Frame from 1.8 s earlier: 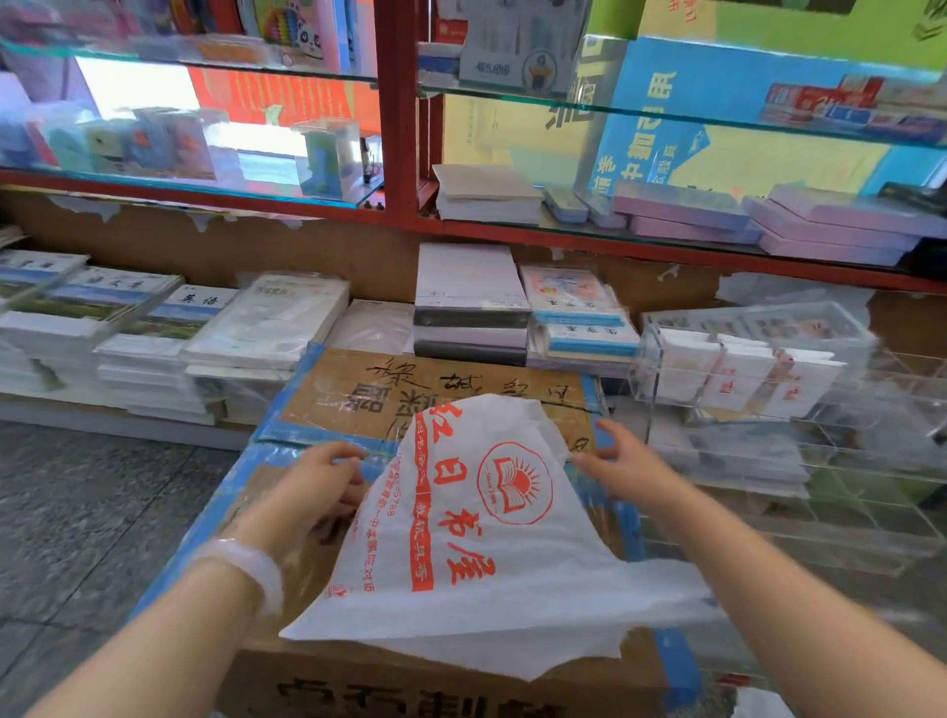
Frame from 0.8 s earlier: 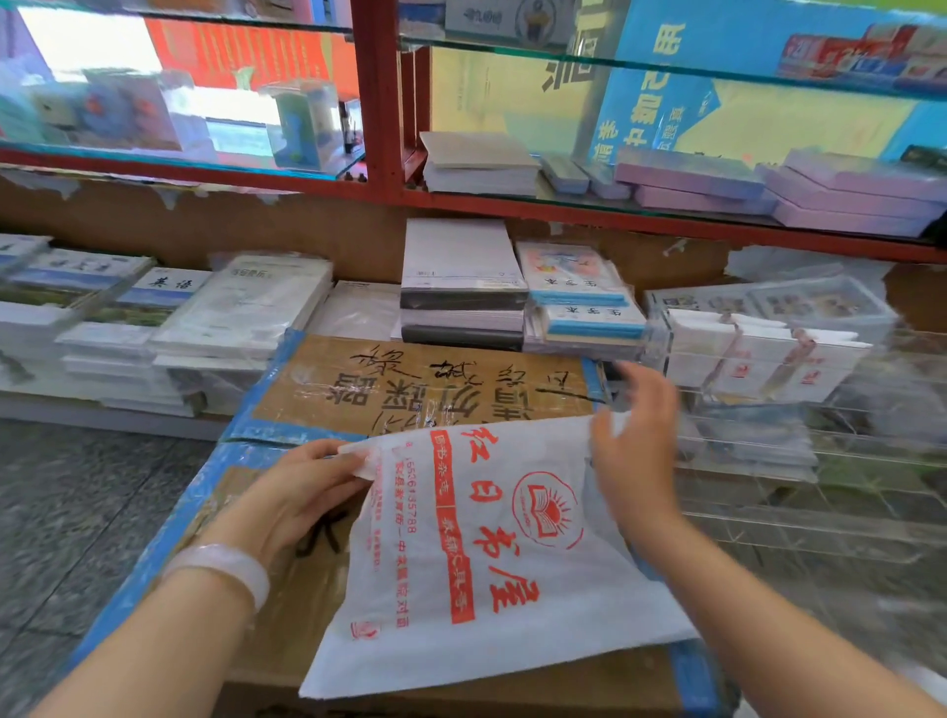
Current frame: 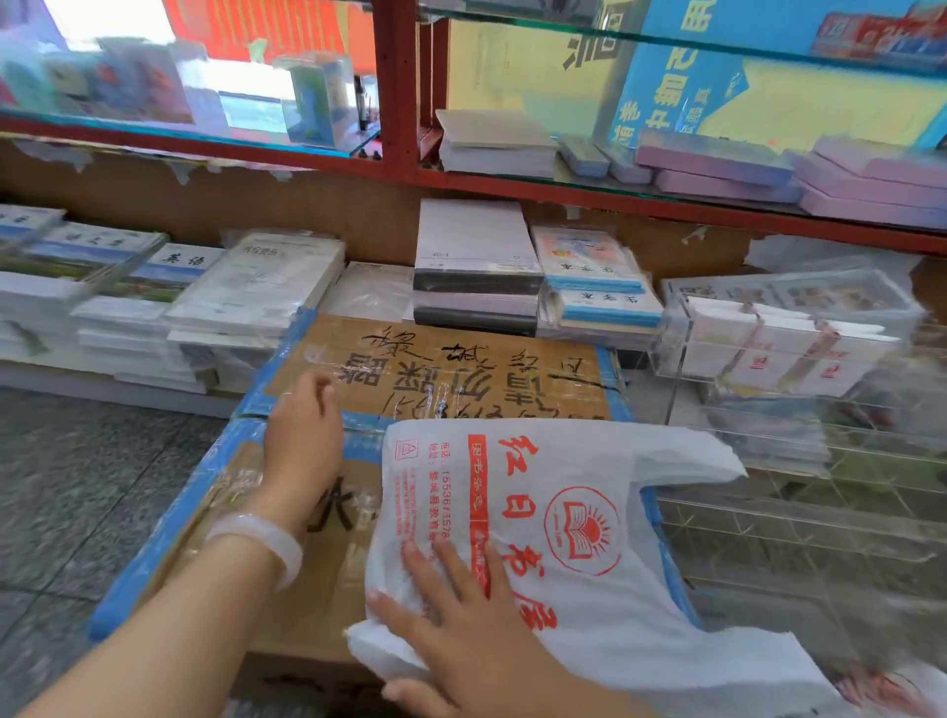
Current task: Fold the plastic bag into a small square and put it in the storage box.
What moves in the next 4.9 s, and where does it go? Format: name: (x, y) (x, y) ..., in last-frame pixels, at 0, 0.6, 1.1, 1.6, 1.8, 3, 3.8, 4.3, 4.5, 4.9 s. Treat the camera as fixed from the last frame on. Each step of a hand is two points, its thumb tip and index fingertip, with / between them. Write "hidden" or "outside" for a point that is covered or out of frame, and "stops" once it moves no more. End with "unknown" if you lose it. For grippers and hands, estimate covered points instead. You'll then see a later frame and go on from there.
white plastic bag with red print: (533, 548) (497, 569) (451, 559) (455, 532) (439, 490) (444, 569) (444, 516) (431, 519) (433, 524) (438, 523)
left hand: (340, 392)/(348, 383) (422, 495)/(388, 430) (411, 485)/(381, 417) (399, 458)/(359, 394) (388, 435)/(356, 374) outside/(303, 576) (296, 510)/(299, 529) (296, 493)/(282, 532) (296, 501)/(271, 533) (420, 490)/(407, 459)
right hand: (387, 659)/(390, 604) (478, 483)/(480, 436) (445, 473)/(442, 426) (587, 434)/(586, 389) (531, 428)/(523, 372) outside/(527, 596) (610, 439)/(616, 439) (404, 506)/(392, 463) (417, 510)/(399, 461) (420, 512)/(403, 454)

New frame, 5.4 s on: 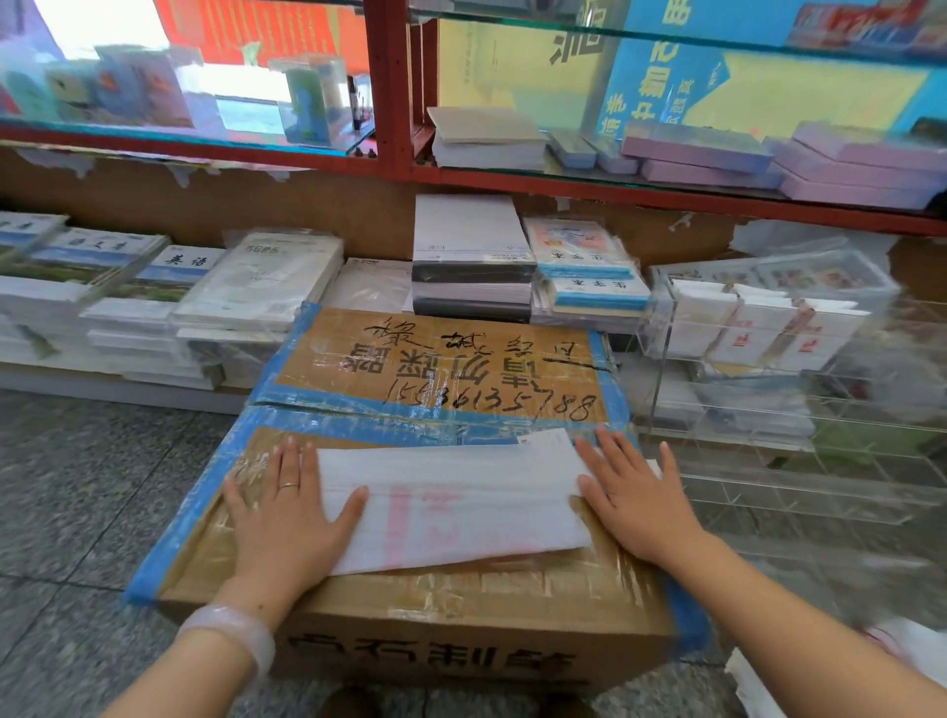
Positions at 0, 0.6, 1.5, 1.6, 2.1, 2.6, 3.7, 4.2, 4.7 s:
white plastic bag with red print: (456, 503) (460, 503) (465, 471) (469, 474) (474, 474) (475, 482) (493, 575) (528, 466) (489, 467)
left hand: (359, 481)/(306, 433) (325, 540)/(344, 508) (297, 460)/(292, 476) (299, 458)/(295, 472) (450, 472)/(441, 413) (329, 467)/(322, 424) (455, 640)/(508, 565) (451, 520)/(460, 540) (440, 483)/(449, 498)
right hand: (594, 478)/(585, 426) (555, 553)/(522, 499) (555, 436)/(565, 428) (506, 441)/(509, 399) (408, 493)/(408, 448) (551, 473)/(554, 430) (496, 642)/(482, 524) (551, 453)/(541, 456) (498, 490)/(495, 479)

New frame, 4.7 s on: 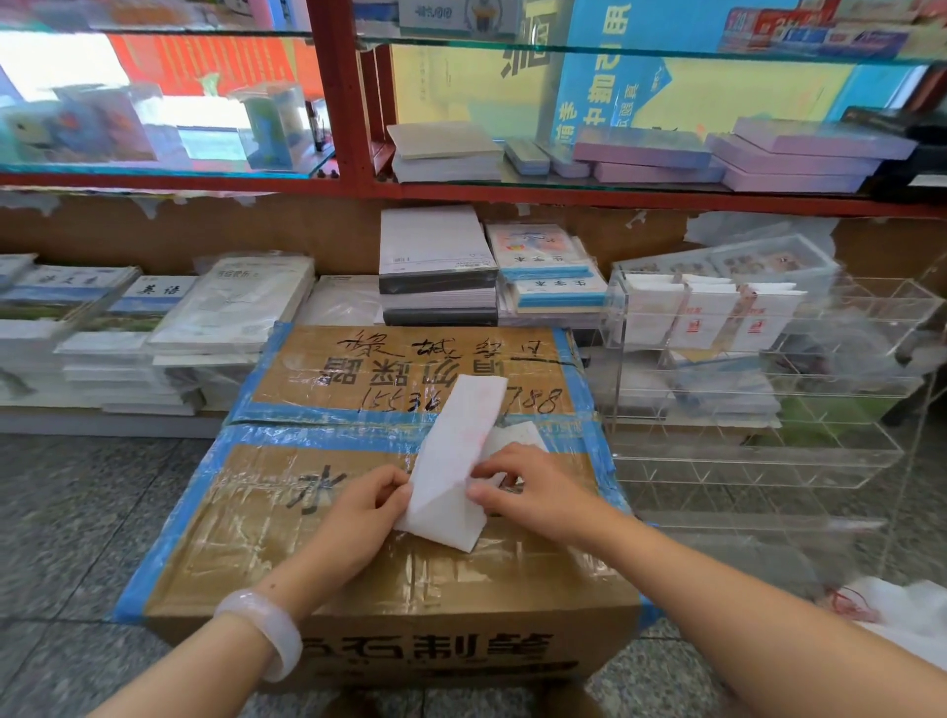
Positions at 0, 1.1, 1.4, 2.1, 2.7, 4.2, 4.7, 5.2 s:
white plastic bag with red print: (456, 463) (453, 475) (461, 463) (455, 517) (475, 527) (411, 540) (422, 562) (418, 509)
left hand: (411, 482)/(422, 496) (397, 493)/(395, 483) (391, 489)/(390, 509) (387, 492)/(378, 514) (422, 496)/(421, 472) (394, 589)/(393, 574) (384, 602)/(412, 530) (385, 516)/(396, 516)
right hand: (463, 484)/(463, 475) (530, 431)/(518, 425) (541, 421)/(527, 428) (526, 480)/(532, 425) (434, 564)/(422, 493) (462, 585)/(430, 493) (443, 575)/(421, 534) (430, 519)/(420, 520)

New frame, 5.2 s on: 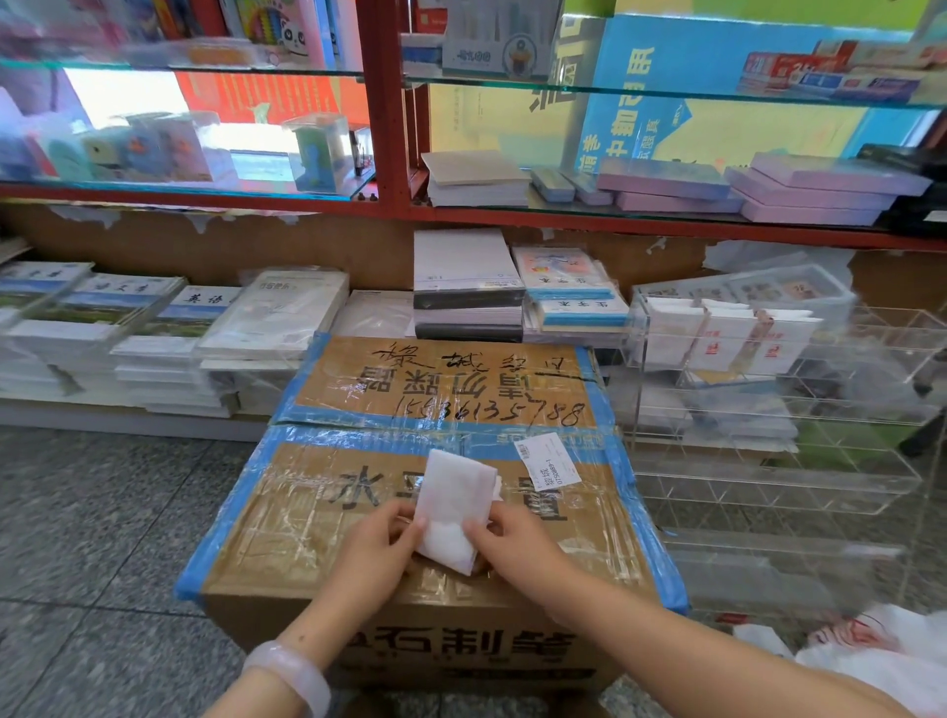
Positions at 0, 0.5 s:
white plastic bag with red print: (453, 508) (463, 528)
left hand: (423, 513)/(432, 513) (443, 501)/(441, 510)
right hand: (464, 517)/(453, 518) (463, 499)/(461, 452)

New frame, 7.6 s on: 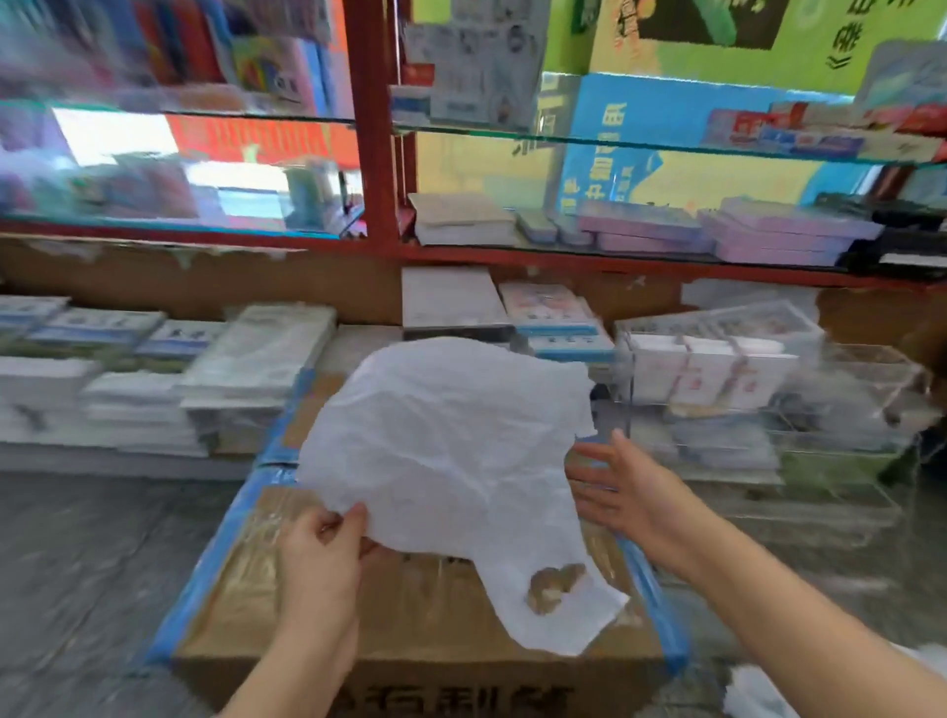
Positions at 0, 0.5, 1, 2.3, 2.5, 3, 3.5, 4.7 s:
white plastic bag with red print: (459, 459) (442, 503) (489, 505) (491, 541) (479, 525) (489, 550) (491, 548) (469, 565)
left hand: (357, 504)/(365, 513) (327, 535)/(313, 526) (362, 516)/(367, 513) (445, 460)/(437, 430) (412, 431)/(431, 436) (357, 468)/(356, 463) (348, 470)/(349, 455) (405, 525)/(363, 457)
right hand: (597, 434)/(561, 456) (535, 615)/(519, 527) (619, 567)/(591, 567) (520, 444)/(540, 395) (531, 426)/(540, 404) (614, 436)/(626, 424) (405, 684)/(393, 655) (502, 454)/(503, 423)

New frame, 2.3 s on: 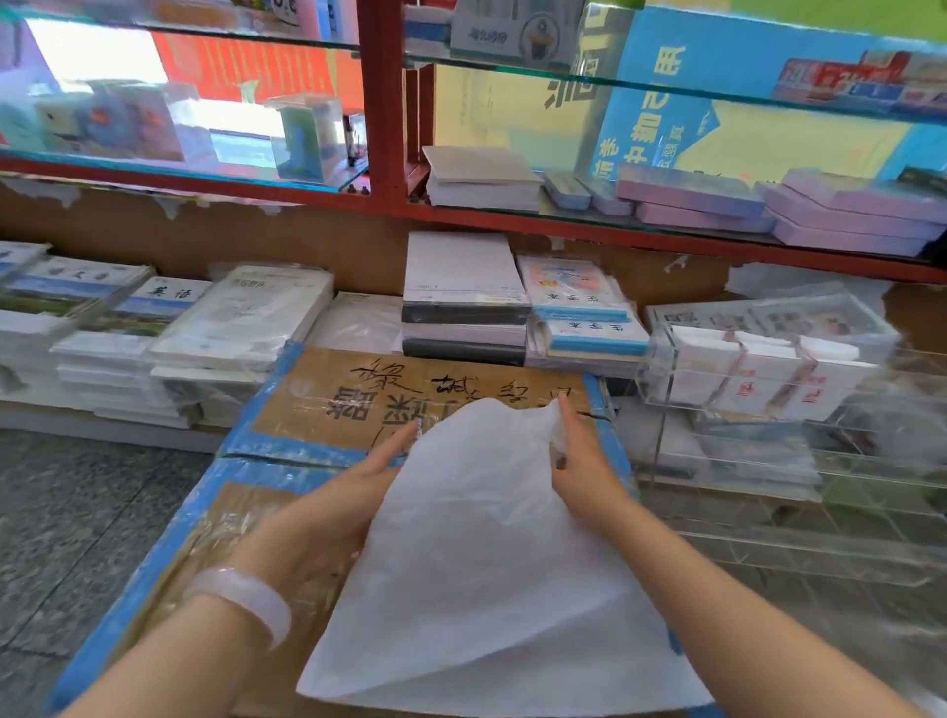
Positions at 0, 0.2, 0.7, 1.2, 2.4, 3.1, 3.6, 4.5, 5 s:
white plastic bag with red print: (488, 570) (476, 548) (486, 576) (488, 581) (461, 594) (434, 551) (434, 576) (449, 632) (441, 554)
left hand: (439, 471)/(433, 431) (402, 431)/(424, 437) (335, 468)/(336, 460) (326, 469)/(327, 451) (384, 548)/(345, 452) (348, 571)/(336, 522) (349, 654)/(326, 525) (276, 614)/(268, 649) (272, 558)/(282, 575)
right hand: (532, 453)/(560, 393) (547, 430)/(559, 403) (645, 448)/(660, 433) outside/(356, 715) (509, 460)/(513, 422) (319, 628)/(339, 546) (646, 627)/(616, 529) outside (477, 507)/(463, 458)

